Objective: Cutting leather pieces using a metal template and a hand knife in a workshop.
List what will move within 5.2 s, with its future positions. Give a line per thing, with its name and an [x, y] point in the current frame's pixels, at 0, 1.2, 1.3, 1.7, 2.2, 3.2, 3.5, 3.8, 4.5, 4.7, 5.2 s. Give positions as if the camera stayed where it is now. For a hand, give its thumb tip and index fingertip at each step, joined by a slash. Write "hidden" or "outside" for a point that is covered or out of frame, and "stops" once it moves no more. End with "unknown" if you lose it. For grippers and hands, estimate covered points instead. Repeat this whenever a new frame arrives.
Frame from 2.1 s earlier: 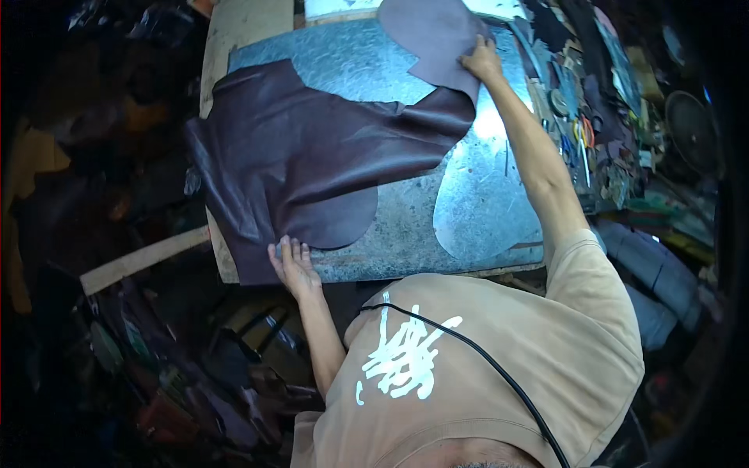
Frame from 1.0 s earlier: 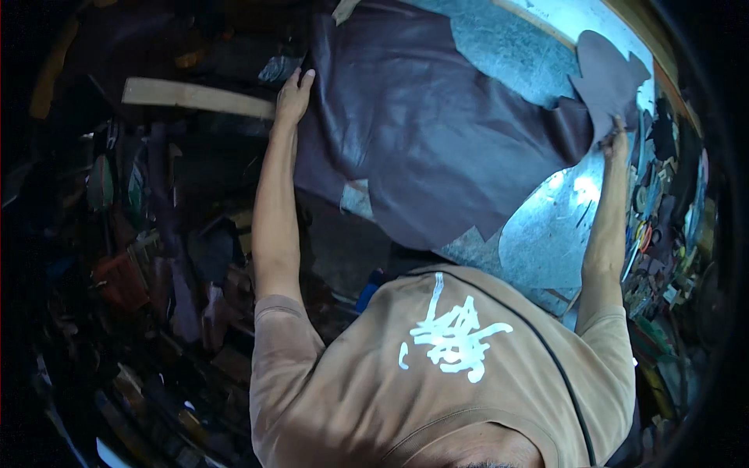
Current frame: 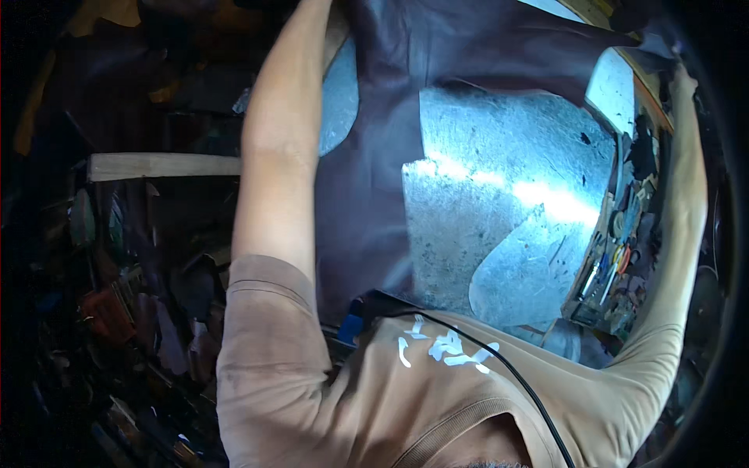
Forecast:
dark purple-brown leather hide: [404, 53] [468, 50] [481, 51] [494, 52] [447, 127] [451, 134] [472, 128] stops
U-shaped metal template: [524, 275] [524, 275] [524, 275] [524, 275] [524, 275] [524, 275] [527, 295] [528, 300] [621, 329] [549, 272] [452, 184]
left hand: outside [373, 132]/[362, 113] [388, 123]/[377, 103] [461, 103]/[445, 103] [447, 75]/[429, 70] [364, 172]/[350, 178] [463, 232]/[473, 193] [479, 296]/[506, 261] [447, 185]/[446, 145] [439, 295]/[455, 268] [367, 179]/[362, 155]

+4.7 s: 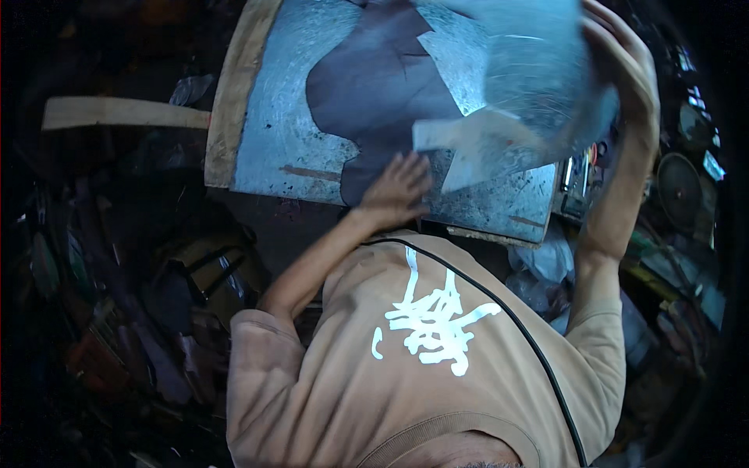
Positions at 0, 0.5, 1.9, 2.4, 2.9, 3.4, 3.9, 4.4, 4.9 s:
dark purple-brown leather hide: [380, 64] [380, 64] [380, 64] [380, 64] [380, 64] [369, 55] [401, 12] outside outside
U-shaped metal template: [532, 82] [394, 92] [387, 57] [380, 98] [410, 98] [472, 62] [405, 121] [393, 109] [421, 119]
left hand: [425, 207]/[428, 175] [310, 120]/[298, 100] [311, 111]/[308, 97] [370, 174]/[370, 159] [391, 178]/[383, 172] [359, 162]/[345, 153] [357, 176]/[345, 174] [322, 130]/[290, 103] [325, 115]/[300, 93]
right hand: [600, 27]/[590, 8] [439, 57]/[439, 44] [476, 142]/[465, 136] [470, 117]/[471, 111] [459, 136]/[462, 121] [547, 82]/[545, 61] [423, 50]/[415, 47] [443, 57]/[441, 49] [454, 89]/[445, 85]

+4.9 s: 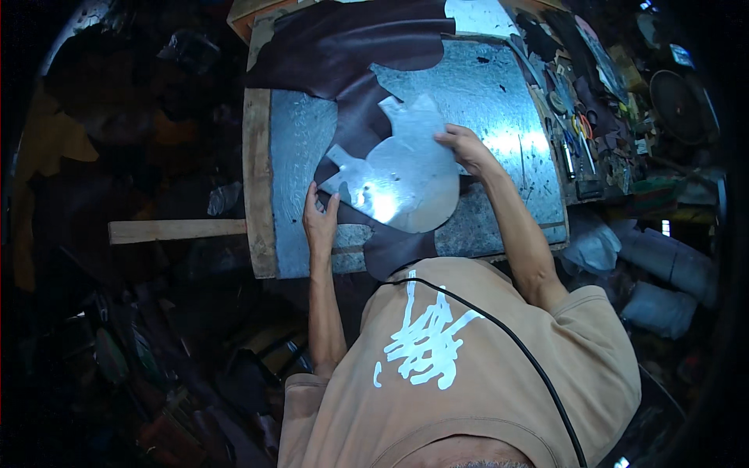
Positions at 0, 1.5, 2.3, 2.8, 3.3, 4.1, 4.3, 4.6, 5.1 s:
dark purple-brown leather hide: [351, 64] [351, 64] [345, 127] [335, 132] [371, 112] [371, 112] [371, 112] [362, 115] [335, 133]
U-shaped metal template: [410, 175] [498, 191] [498, 191] [498, 191] [498, 191] [498, 191] [504, 200] stops
left hand: [338, 195]/[313, 182] [248, 225]/[250, 227] [232, 187]/[229, 187] [227, 192]/[213, 191] [278, 157]/[251, 158] [439, 158]/[424, 127] [442, 184]/[434, 151] [435, 173]/[435, 169] [416, 195]/[409, 167]
right hand: [435, 135]/[429, 134] [539, 141]/[542, 138] [481, 61]/[492, 55] [486, 30]/[481, 28] [514, 139]/[521, 130] [501, 267]/[513, 253] [522, 256]/[521, 254] stops

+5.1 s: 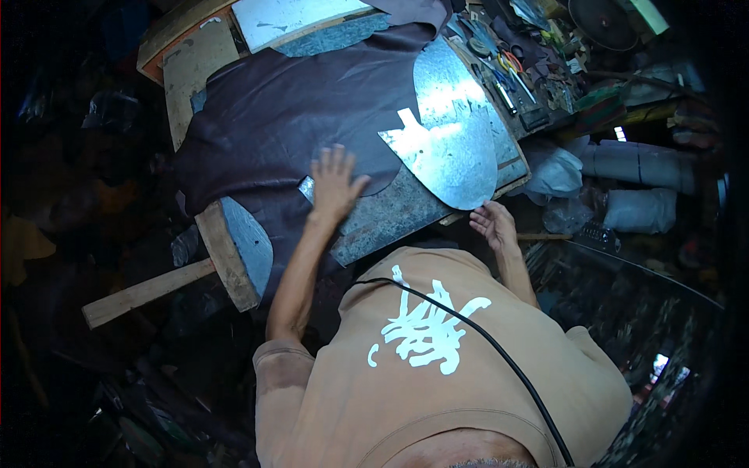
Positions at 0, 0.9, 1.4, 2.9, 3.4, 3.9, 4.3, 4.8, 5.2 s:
dark purple-brown leather hide: [298, 123] [298, 123] [298, 123] [298, 123] [298, 123] [298, 123] [298, 123] [291, 143] [280, 159]
U-shaped metal template: [451, 154] [369, 99] [350, 143] [353, 170] [353, 170] [349, 173] [365, 172] [393, 197] [391, 118]
left hand: [365, 178]/[350, 154] [300, 267]/[280, 261] [281, 280]/[276, 291] [207, 337]/[203, 316] [194, 247]/[185, 225] [290, 176]/[279, 155] [253, 175]/[230, 168] [199, 193]/[203, 207] [185, 214]/[175, 227]
right hand: [488, 200]/[485, 202] [401, 151]/[398, 153] [391, 171]/[391, 181] [413, 143]/[429, 152] [415, 145]/[427, 156] [360, 105]/[343, 96] [399, 117]/[402, 115] [460, 208]/[454, 208] [436, 168]/[427, 163]

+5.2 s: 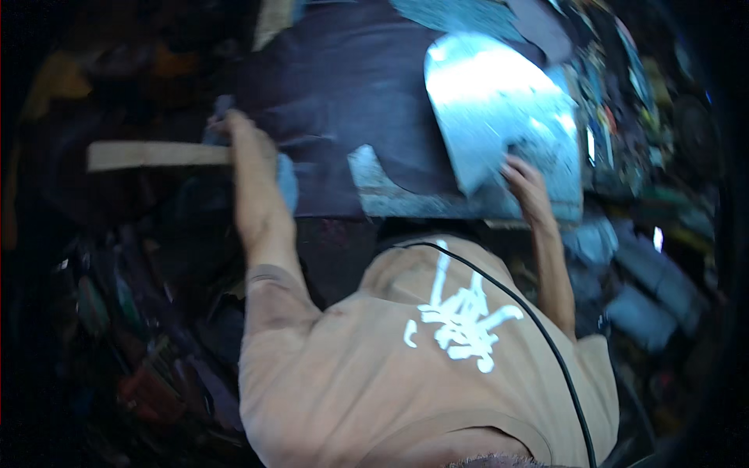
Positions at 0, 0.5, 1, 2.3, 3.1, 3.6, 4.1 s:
dark purple-brown leather hide: [357, 88] [359, 62] stops
U-shaped metal template: [491, 103] [445, 97] [429, 101] [427, 101] [429, 98] [432, 99] [425, 92]
left hand: [235, 100]/[218, 109] [388, 169]/[377, 145] [369, 164]/[353, 142] [360, 168]/[343, 144] [366, 169]/[349, 146] [359, 163]/[342, 141] [313, 115]/[292, 111]
right hand: [507, 171]/[500, 162] [508, 138]/[513, 127] [499, 149]/[501, 141] [497, 158]/[497, 152] [499, 158]/[501, 154] [495, 157]/[497, 154] [528, 92]/[533, 90]

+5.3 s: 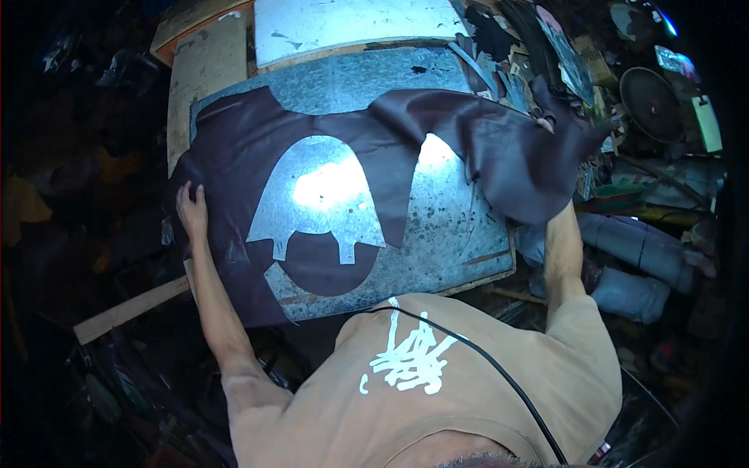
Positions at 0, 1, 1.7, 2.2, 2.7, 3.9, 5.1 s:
dark purple-brown leather hide: [252, 164] [262, 155] [297, 115] [375, 121] [360, 144] [330, 129] [325, 132]
left hand: [205, 182]/[191, 178] [208, 131]/[194, 127] [207, 119]/[201, 111] [394, 97]/[377, 87] [405, 129]/[374, 111] [439, 261]/[445, 226] [303, 225]/[273, 226]
right hand: [549, 134]/[540, 119] [551, 226]/[544, 208] [548, 202]/[533, 196] [504, 234]/[507, 228] [505, 236]/[508, 231] [467, 229]/[459, 221] [394, 283]/[381, 275]

